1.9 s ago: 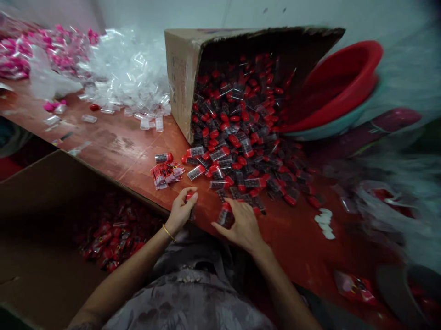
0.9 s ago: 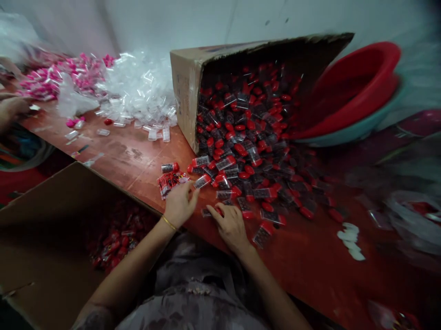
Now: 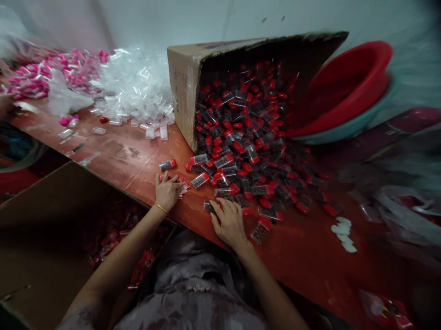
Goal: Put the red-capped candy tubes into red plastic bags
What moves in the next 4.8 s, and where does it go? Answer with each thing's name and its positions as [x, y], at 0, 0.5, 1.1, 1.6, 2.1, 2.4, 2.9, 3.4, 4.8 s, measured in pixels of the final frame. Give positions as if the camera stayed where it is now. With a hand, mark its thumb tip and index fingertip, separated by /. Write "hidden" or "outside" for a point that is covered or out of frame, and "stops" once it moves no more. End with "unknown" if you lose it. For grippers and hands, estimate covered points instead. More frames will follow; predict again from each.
red-capped candy tube: [210, 206] [211, 207] [214, 206] [216, 206] [218, 216] [216, 217] [220, 224] [211, 232] [209, 220]
red printed plastic bag: hidden hidden [192, 188] [189, 212] [189, 205] [189, 206] [192, 207] [198, 213] [198, 210]
left hand: [182, 186]/[184, 185] [182, 182]/[184, 178] [194, 193]/[190, 181] [193, 213]/[190, 213] [192, 207]/[190, 211] [192, 205]/[190, 210] [194, 204]/[193, 211] [199, 209]/[198, 217] [210, 216]/[207, 215]
right hand: [213, 212]/[210, 201] [213, 213]/[212, 202] [201, 189]/[197, 198] [199, 216]/[193, 213] [209, 223]/[212, 215] [211, 224]/[220, 211] [220, 229]/[217, 221] [214, 235]/[209, 238] [209, 225]/[207, 228]

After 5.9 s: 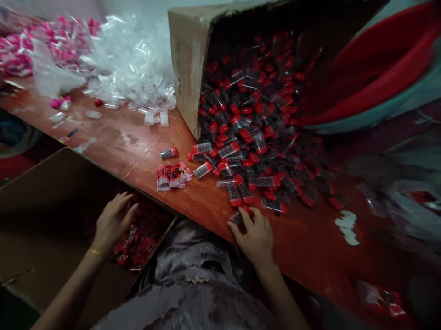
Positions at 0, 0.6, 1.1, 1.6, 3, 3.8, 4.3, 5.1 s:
red-capped candy tube: [239, 217] [210, 206] [211, 206] [212, 206] [223, 217] [231, 236] [225, 215] [235, 218]
red printed plastic bag: hidden hidden [200, 183] [185, 213] [207, 212] [227, 235] [219, 210] [206, 197]
left hand: [137, 207]/[135, 197] [182, 175]/[183, 174] [202, 192]/[201, 176] [189, 214]/[190, 213] [213, 215]/[210, 216] [227, 236]/[228, 239] [223, 213]/[222, 214] [208, 197]/[207, 199]
right hand: [230, 220]/[239, 208] [216, 212]/[218, 203] [207, 188]/[199, 191] [194, 215]/[193, 215] [221, 226]/[221, 201] [219, 237]/[217, 210] [213, 218]/[225, 197] [234, 226]/[235, 207]

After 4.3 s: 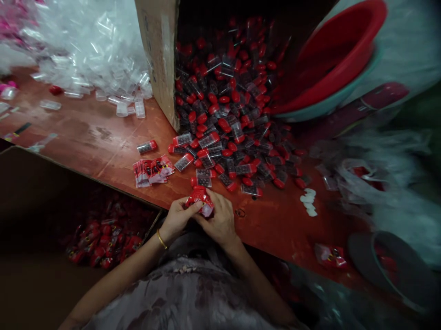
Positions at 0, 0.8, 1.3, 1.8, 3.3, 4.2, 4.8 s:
red-capped candy tube: [207, 205] [215, 207] [208, 212] [206, 215] [199, 204] [201, 199] [202, 198]
red printed plastic bag: [201, 201] [187, 189] [188, 190] [189, 195] [187, 187] [195, 183] [197, 189]
left hand: [204, 203]/[204, 204] [189, 190]/[189, 192] [192, 192]/[190, 193] [193, 193]/[193, 196] [199, 195]/[199, 196] [204, 194]/[205, 193] [213, 199]/[208, 199]
right hand: [196, 209]/[206, 188] [215, 214]/[216, 196] [211, 218]/[207, 203] [210, 223]/[206, 205] [196, 207]/[199, 188] [194, 205]/[207, 182] [192, 207]/[206, 182]

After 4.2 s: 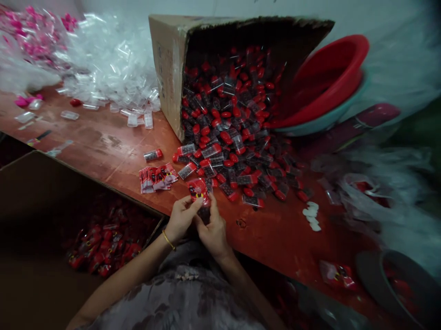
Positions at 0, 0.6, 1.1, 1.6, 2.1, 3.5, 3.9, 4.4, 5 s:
red-capped candy tube: [203, 207] [203, 206] [195, 196] [192, 202] [192, 203] [95, 229] hidden hidden hidden
red printed plastic bag: [198, 191] [200, 196] [193, 195] [190, 201] [190, 202] [96, 228] hidden hidden hidden
left hand: [206, 201]/[207, 201] [214, 206]/[210, 207] [201, 201]/[200, 193] [194, 208]/[198, 196] [192, 207]/[198, 198] [100, 231]/[98, 223] [171, 175]/[169, 167] [176, 179]/[177, 172] [191, 205]/[190, 206]
right hand: [196, 213]/[209, 191] [194, 215]/[208, 190] [202, 206]/[202, 191] [198, 203]/[193, 203] [197, 205]/[193, 205] [205, 198]/[203, 191] [204, 198]/[201, 190] [201, 199]/[202, 187] [192, 205]/[191, 215]

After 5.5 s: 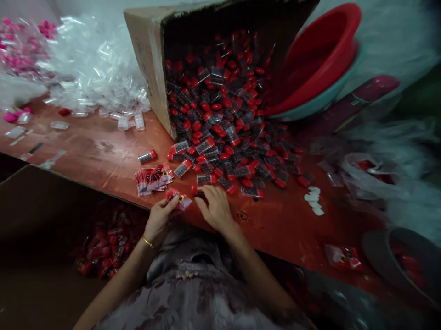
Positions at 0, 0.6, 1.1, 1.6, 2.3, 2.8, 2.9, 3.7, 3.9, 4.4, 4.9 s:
red-capped candy tube: [200, 192] [206, 212] [200, 214] [195, 204] [185, 201] [175, 204] [176, 202] hidden hidden hidden hidden
red-capped candy tube: [206, 179] [206, 179] [206, 179] [206, 179] [206, 179] [206, 179] [206, 179] [199, 190] [197, 192] [197, 191] [204, 188]
red printed plastic bag: [178, 199] [182, 199] [182, 202] [181, 196] [174, 193] [160, 195] [170, 198] hidden hidden hidden hidden
left hand: [181, 197]/[181, 199] [183, 194]/[183, 198] [186, 199]/[185, 200] [194, 203]/[192, 201] [189, 200]/[195, 200] [176, 197]/[179, 196] [183, 201]/[187, 201] [99, 233]/[106, 228] [152, 194]/[152, 186] [164, 176]/[167, 175] [187, 193]/[184, 184]
right hand: [195, 199]/[195, 192] [210, 214]/[206, 215] [203, 212]/[199, 214] [200, 208]/[195, 206] [194, 207]/[192, 207] [180, 211]/[185, 211] [182, 209]/[187, 209] [198, 194]/[199, 184] [194, 199]/[197, 188] [197, 198]/[196, 190] [189, 188]/[187, 197]

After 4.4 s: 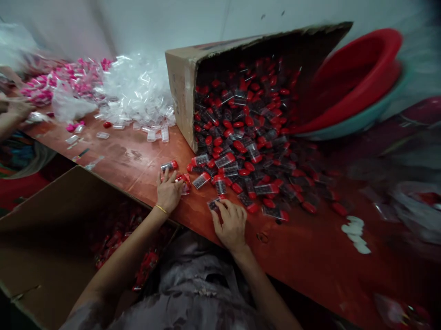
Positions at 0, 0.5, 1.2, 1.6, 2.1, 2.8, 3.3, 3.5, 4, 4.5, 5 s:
red-capped candy tube: [216, 204] [223, 201] [217, 206] [223, 215] [226, 226] [226, 230] [220, 233] [221, 232] [225, 238] [224, 232] [218, 223]
red printed plastic bag: hidden [202, 194] [191, 205] [196, 207] [196, 208] [200, 210] [203, 211] [200, 211] [203, 213] [205, 217] [205, 209]
left hand: [184, 185]/[187, 185] [206, 205]/[203, 196] [194, 201]/[193, 204] [194, 202]/[197, 206] [197, 201]/[200, 207] [202, 205]/[202, 211] [207, 212]/[206, 214] [203, 207]/[204, 216] [206, 210]/[205, 209] [208, 214]/[208, 213] [213, 223]/[207, 212]
right hand: [215, 211]/[214, 203] [208, 200]/[205, 209] [207, 206]/[217, 200] [221, 217]/[226, 206] [222, 230]/[220, 221] [225, 232]/[220, 228] [222, 232]/[217, 231] [224, 233]/[218, 231] [225, 238]/[219, 236] [225, 233]/[220, 232] [219, 227]/[215, 229]

